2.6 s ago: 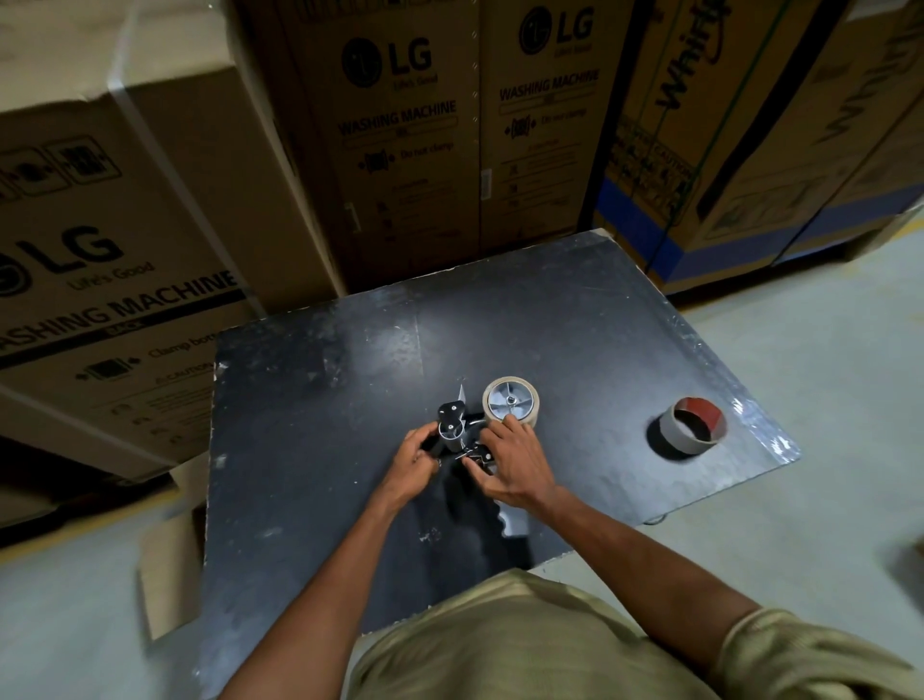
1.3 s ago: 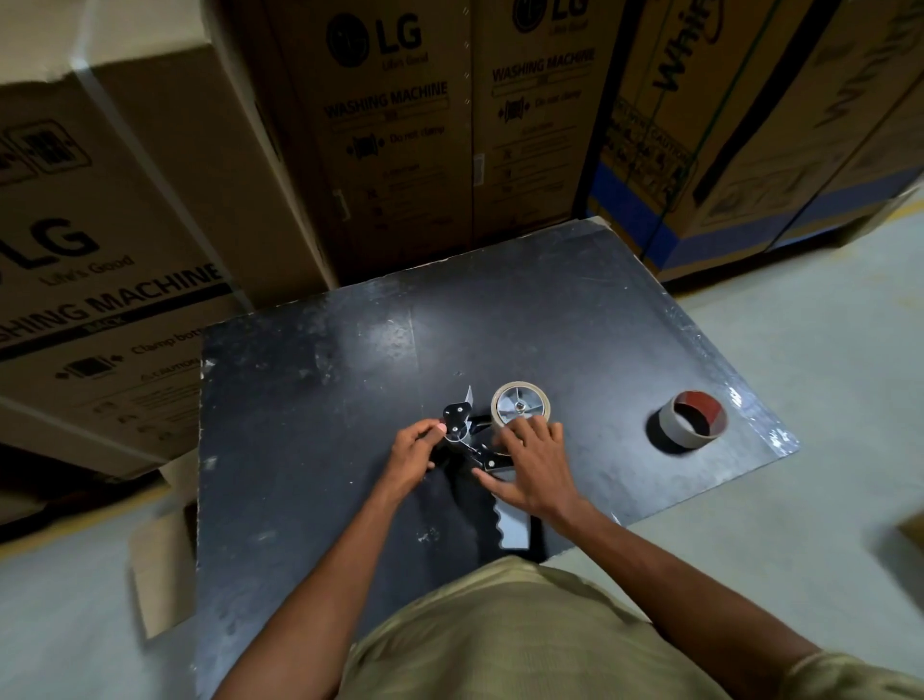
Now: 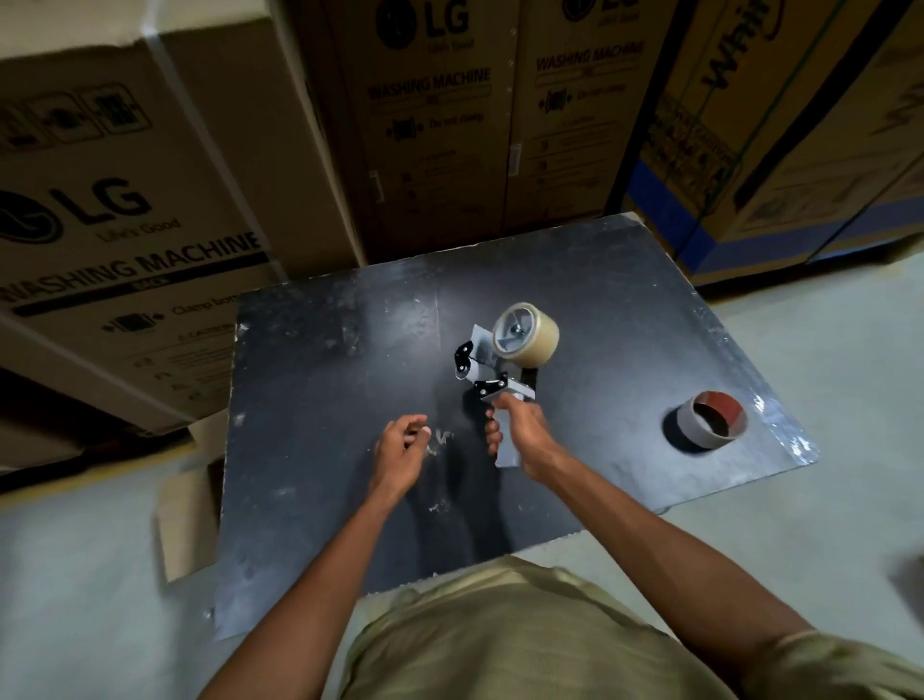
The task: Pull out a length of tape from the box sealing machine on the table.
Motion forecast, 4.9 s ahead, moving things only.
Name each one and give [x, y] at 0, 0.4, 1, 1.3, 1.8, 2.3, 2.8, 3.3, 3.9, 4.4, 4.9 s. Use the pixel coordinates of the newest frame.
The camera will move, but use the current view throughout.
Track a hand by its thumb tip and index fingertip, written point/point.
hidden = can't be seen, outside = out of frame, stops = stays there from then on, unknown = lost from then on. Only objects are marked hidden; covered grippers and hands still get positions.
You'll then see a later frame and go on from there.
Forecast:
handheld tape dispenser with tan tape roll: [505, 369] [477, 387] [481, 385] [480, 388] [487, 406] [491, 423] [498, 445] [505, 462] [513, 482] [519, 501] [525, 517]
left hand: [423, 432]/[426, 422] [428, 466]/[423, 444] [430, 493]/[428, 452] [436, 493]/[428, 452] [440, 495]/[431, 453] [446, 495]/[432, 455] [457, 510]/[442, 470] [460, 529]/[451, 485] [460, 542]/[453, 498] [462, 553]/[455, 506] [460, 559]/[456, 511]
right hand: [494, 406]/[491, 419] [475, 429]/[493, 456] [477, 440]/[493, 451] [476, 441]/[492, 451] [488, 462]/[502, 467] [490, 482]/[505, 488] [496, 508]/[509, 520] [508, 529]/[523, 535] [509, 552]/[520, 554] [516, 575]/[529, 575] [521, 595]/[531, 594]

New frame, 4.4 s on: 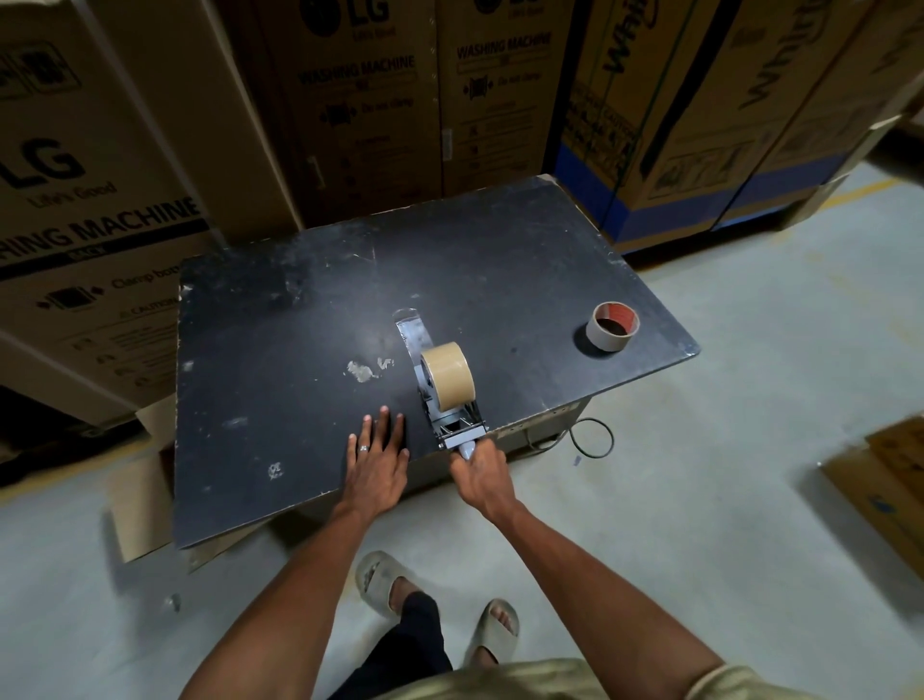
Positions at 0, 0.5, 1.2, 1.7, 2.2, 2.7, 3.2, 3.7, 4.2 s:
handheld tape dispenser with tan tape roll: [450, 400] [456, 412] [462, 426] [470, 438] [474, 451] [466, 453] [460, 467] [471, 473] [527, 450]
right hand: [450, 458]/[464, 463] [455, 473]/[467, 479] [462, 489]/[471, 491] [475, 503]/[481, 511] [481, 514]/[490, 521] [474, 515]/[488, 520] [474, 526]/[486, 528] [476, 535]/[481, 556] [515, 507]/[524, 516]

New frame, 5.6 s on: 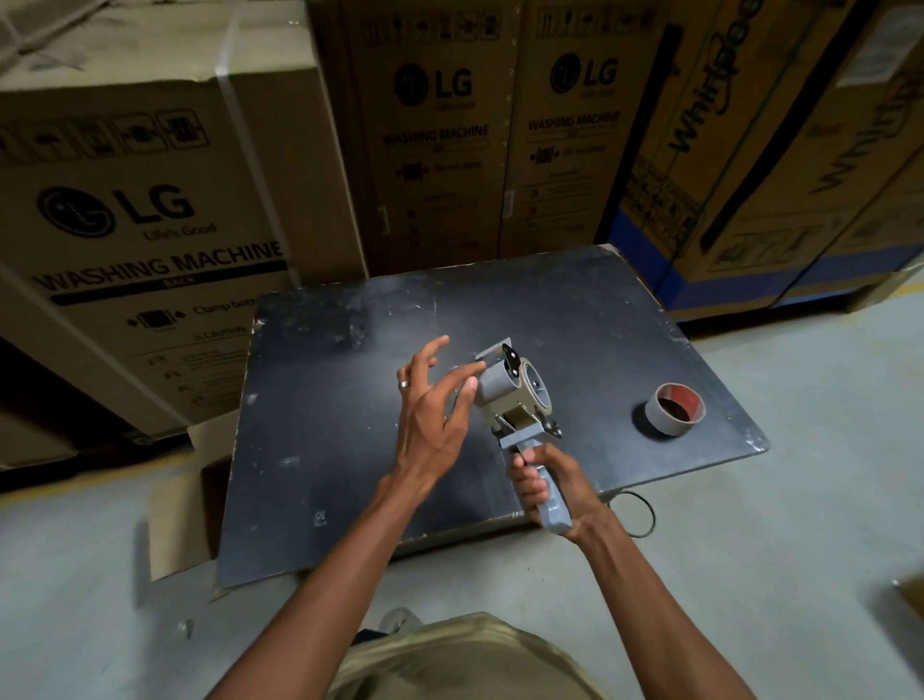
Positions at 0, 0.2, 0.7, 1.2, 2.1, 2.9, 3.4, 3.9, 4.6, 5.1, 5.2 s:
handheld tape dispenser with tan tape roll: [517, 404] [489, 374] [466, 344] [486, 312] [506, 308] [507, 305] [511, 306] [513, 311] [518, 309] stops
left hand: [471, 379]/[480, 366] [442, 344]/[450, 338] [434, 308]/[436, 299] [443, 280]/[449, 281] [472, 285]/[477, 276] [474, 275]/[464, 253] [482, 277]/[480, 252] [472, 274]/[474, 253] [487, 298]/[486, 281] [489, 293]/[481, 265] [491, 293]/[481, 262]
right hand: [519, 461]/[518, 466] [489, 427]/[490, 433] [471, 394]/[473, 398] [498, 358]/[497, 366] [515, 350]/[511, 361] [516, 346]/[513, 356] [520, 347]/[517, 358] [522, 353]/[519, 363] [526, 353]/[523, 361] stops

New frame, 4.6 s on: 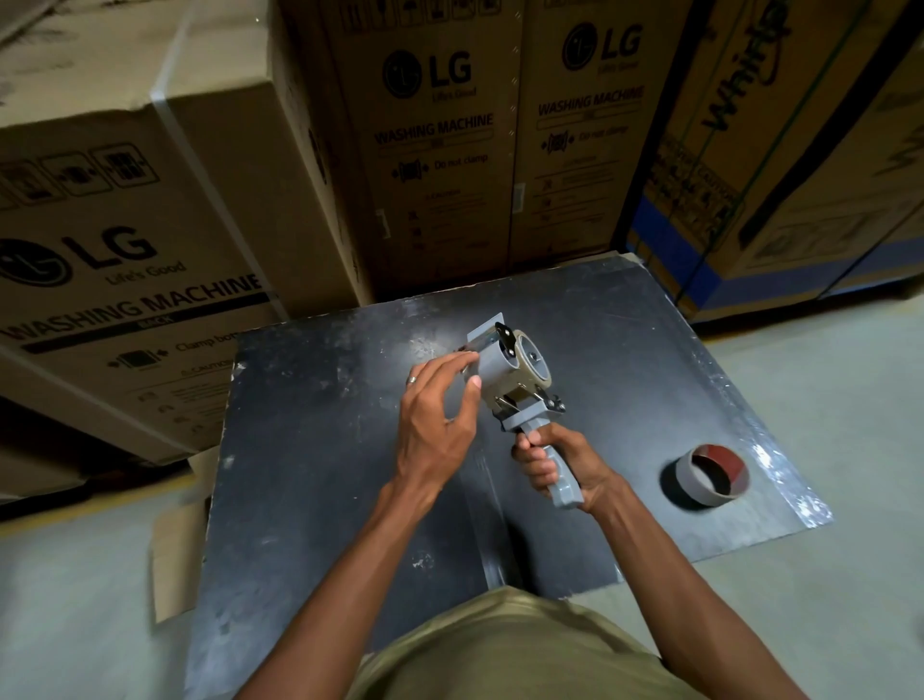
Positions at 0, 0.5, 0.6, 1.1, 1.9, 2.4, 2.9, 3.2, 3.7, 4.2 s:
handheld tape dispenser with tan tape roll: [515, 385] [518, 389] [518, 390] [516, 389] [506, 397] [505, 387] [494, 377] [507, 354] [530, 335] [529, 338]
left hand: [475, 379]/[474, 354] [477, 374]/[466, 338] [480, 373]/[466, 334] [466, 361]/[469, 359] [450, 354]/[446, 347] [445, 346]/[445, 341] [439, 343]/[437, 339] [418, 368]/[420, 368] [431, 397]/[438, 394] [441, 409]/[448, 404]
right hand: [524, 447]/[523, 448] [528, 452]/[526, 454] [529, 451]/[526, 453] [529, 452]/[526, 452] [530, 452]/[528, 453] [537, 446]/[535, 447] [536, 431]/[537, 436] [520, 401]/[525, 404] [520, 368]/[521, 372] [512, 375]/[515, 379]

